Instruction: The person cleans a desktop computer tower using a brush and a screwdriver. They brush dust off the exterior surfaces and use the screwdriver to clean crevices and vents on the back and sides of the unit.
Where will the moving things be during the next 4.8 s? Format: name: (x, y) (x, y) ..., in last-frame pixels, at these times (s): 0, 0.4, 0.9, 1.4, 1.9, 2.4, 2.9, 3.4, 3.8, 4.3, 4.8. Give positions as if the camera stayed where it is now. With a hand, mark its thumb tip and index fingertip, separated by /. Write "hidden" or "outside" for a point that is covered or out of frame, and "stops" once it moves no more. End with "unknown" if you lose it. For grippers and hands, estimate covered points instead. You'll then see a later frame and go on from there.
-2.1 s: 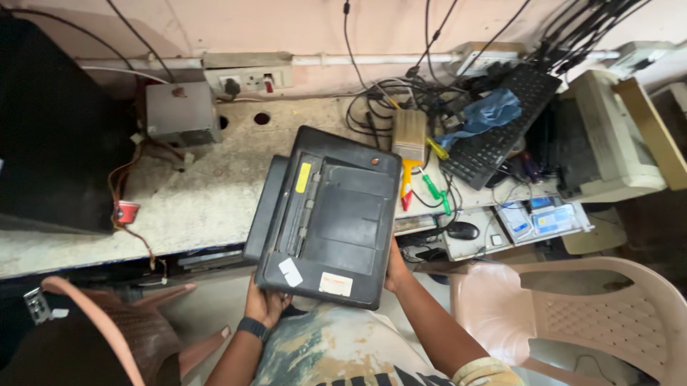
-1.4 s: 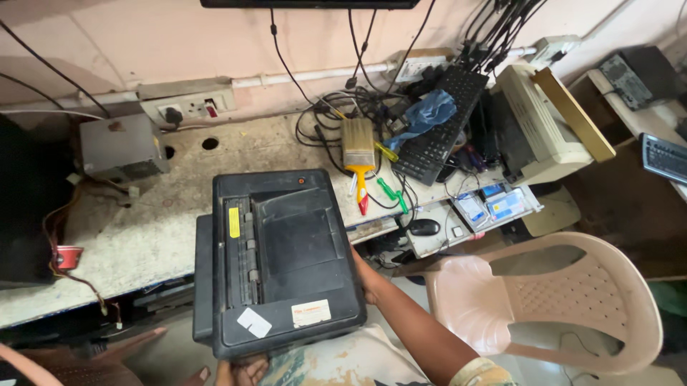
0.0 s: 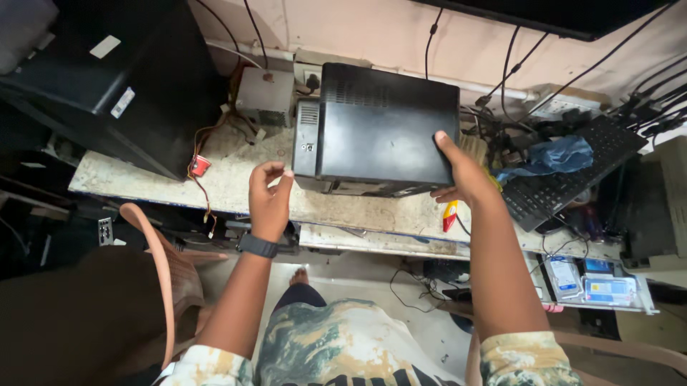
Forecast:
black boxy printer unit: (378, 134) (385, 123) (392, 115) (387, 107) (399, 119) (396, 119) (396, 119) (396, 113) (386, 110) (382, 116) (384, 107)
wide yellow-handled paintbrush: (472, 163) (472, 163) (472, 163) (472, 163) (472, 163) (472, 163) (471, 184) (397, 188) (366, 219) (340, 254) (380, 200)
left hand: (289, 177)/(280, 167) (303, 160)/(296, 141) (345, 118)/(340, 97) (336, 143)/(316, 101) (344, 158)/(317, 120) (312, 176)/(284, 153) (320, 239)/(315, 231) (356, 93)/(362, 74) (360, 94)/(372, 71) (355, 87)/(371, 62) (355, 89)/(372, 65)
right hand: (440, 136)/(437, 153) (446, 110)/(452, 135) (472, 111)/(472, 127) (447, 177)/(447, 173) (442, 169)/(453, 168) (459, 162)/(464, 162) (458, 201)/(460, 204) (393, 229)/(400, 216) (370, 250)/(368, 246) (342, 274)/(341, 270) (388, 241)/(391, 231)

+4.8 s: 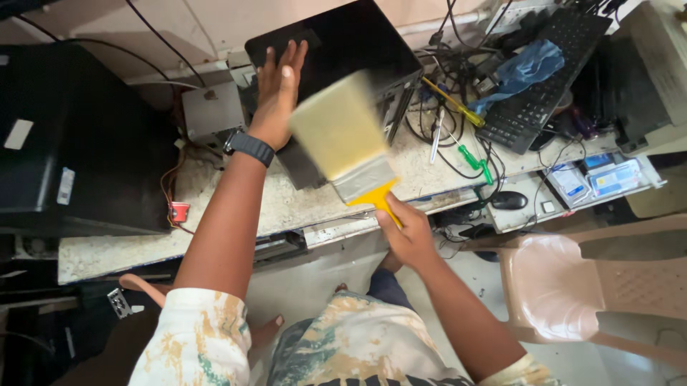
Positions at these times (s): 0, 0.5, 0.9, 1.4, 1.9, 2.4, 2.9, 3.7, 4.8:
black boxy printer unit: (331, 80) (334, 83) (335, 87) (337, 88) (335, 89) (336, 91) (333, 93) stops
wide yellow-handled paintbrush: (361, 176) (373, 174) (324, 260) (386, 195) (453, 147) (424, 134) (398, 195) (377, 194) (389, 185)
right hand: (384, 212)/(384, 201) (389, 208)/(394, 189) (363, 273)/(353, 252) (390, 217)/(385, 220) (438, 189)/(432, 184) (424, 186)/(428, 167) (396, 224)/(401, 216) (386, 224)/(383, 227) (394, 220)/(393, 215)

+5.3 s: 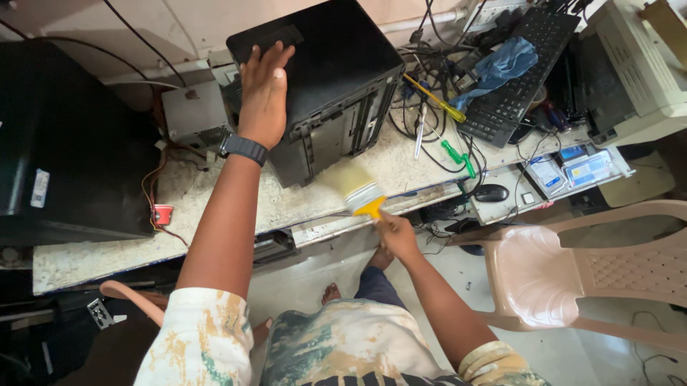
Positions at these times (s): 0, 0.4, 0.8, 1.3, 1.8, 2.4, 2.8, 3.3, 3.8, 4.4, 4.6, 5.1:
black boxy printer unit: (317, 90) (313, 88) (315, 86) (306, 91) (302, 88) (303, 89) (303, 91) (303, 90) (301, 90) (307, 92) (306, 92) (304, 107)
wide yellow-handled paintbrush: (363, 197) (381, 187) (389, 175) (374, 179) (416, 148) (420, 138) (390, 172) (389, 158) (402, 139) (341, 200) (437, 151) (415, 130)
left hand: (281, 71)/(291, 49) (280, 72)/(290, 49) (303, 77)/(296, 46) (302, 65)/(289, 38) (306, 64)/(299, 41) (308, 67)/(303, 46) (306, 64)/(303, 45) (308, 68)/(306, 51) (308, 68)/(305, 52) (307, 67)/(304, 53) (305, 68)/(304, 52) (289, 178)/(269, 166)
right hand: (376, 221)/(375, 212) (383, 219)/(381, 213) (395, 215)/(400, 197) (385, 218)/(385, 195) (421, 194)/(426, 176) (420, 186)/(429, 163) (399, 207)/(402, 179) (400, 211)/(405, 177) (415, 188)/(424, 161) (375, 230)/(373, 223) (430, 192)/(443, 170) (425, 160)/(435, 150)

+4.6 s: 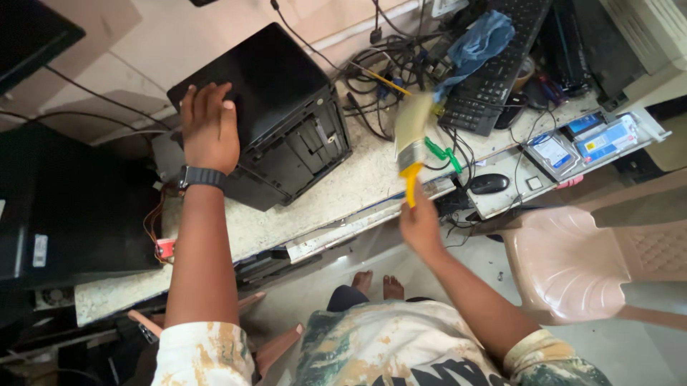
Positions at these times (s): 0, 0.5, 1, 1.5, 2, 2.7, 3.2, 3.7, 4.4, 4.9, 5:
black boxy printer unit: (262, 116) (261, 135) stops
wide yellow-handled paintbrush: (410, 157) (391, 133) (374, 148) stops
long yellow screwdriver: (391, 84) (391, 84) (391, 84) (391, 84) (391, 84) (389, 97) (413, 172) (393, 260) (377, 228) (371, 212) (370, 212)
left hand: (227, 104)/(228, 86) (236, 216)/(214, 206) (275, 269)/(267, 262) (274, 246)/(269, 237) (291, 243)/(286, 237) (322, 283)/(319, 275) (356, 254)/(356, 246) (381, 246)/(383, 233) (375, 214)/(376, 202) (371, 205)/(374, 196) (371, 205)/(374, 196)
right hand: (405, 203)/(416, 178) (404, 164)/(414, 152) (380, 164)/(388, 144) (392, 169)/(403, 164) (438, 148)/(442, 139) (420, 124)/(426, 117) (440, 210)/(438, 214) (437, 294)/(431, 299) (409, 269)/(404, 281) (405, 256)/(401, 269) (405, 257)/(400, 269)

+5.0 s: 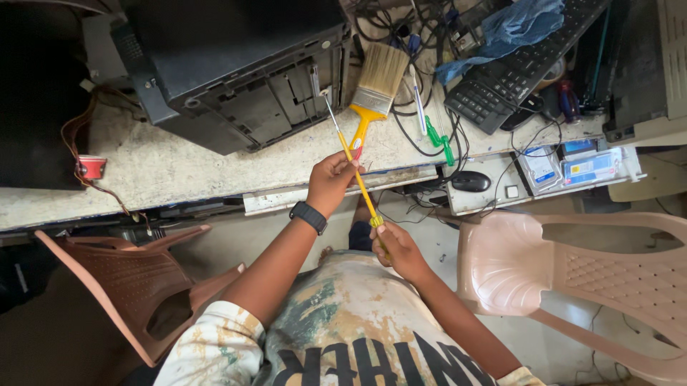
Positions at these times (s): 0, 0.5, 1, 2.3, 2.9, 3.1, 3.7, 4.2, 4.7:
black boxy printer unit: (236, 62) (236, 62) (236, 62) (236, 62) (223, 35) stops
long yellow screwdriver: (357, 175) (356, 175) (356, 174) (351, 164) (348, 151) (349, 148) (345, 147) (346, 172) (342, 174)
left hand: (356, 163)/(360, 153) (356, 163)/(360, 152) (353, 162)/(360, 151) (311, 131)/(311, 121) (267, 67)/outside (266, 67)/outside (266, 67)/(254, 0) stops
right hand: (382, 227)/(373, 238) (382, 227)/(373, 239) (391, 220)/(373, 234) (389, 209)/(371, 226) (387, 204)/(378, 226) (388, 205)/(382, 227) (375, 211)/(384, 210) (378, 212)/(365, 227) (356, 216)/(361, 220)

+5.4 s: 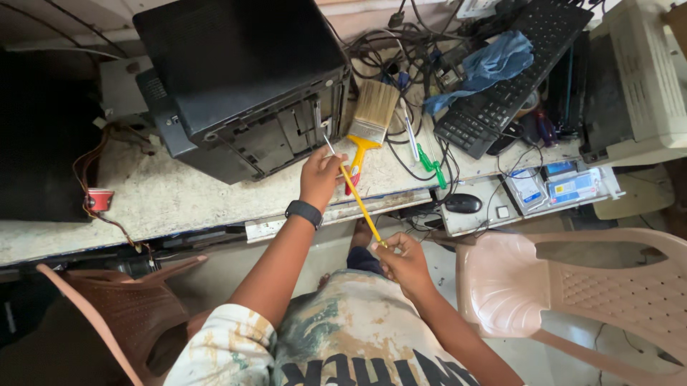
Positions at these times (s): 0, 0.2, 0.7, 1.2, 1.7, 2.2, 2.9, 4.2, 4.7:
black boxy printer unit: (244, 86) (244, 86) (244, 86) (244, 86) (235, 75) stops
left hand: (337, 157)/(332, 145) (340, 155)/(338, 144) (341, 153)/(339, 142) (333, 144)/(333, 140) (301, 113)/(299, 58) (293, 111)/(295, 59) stops
right hand: (374, 247)/(384, 248) (374, 247)/(383, 250) (376, 244)/(384, 247) (387, 239)/(383, 257) (383, 242)/(386, 240) (397, 240)/(378, 244) (386, 241)/(368, 246) (376, 249)/(365, 250) (374, 252)/(370, 257)

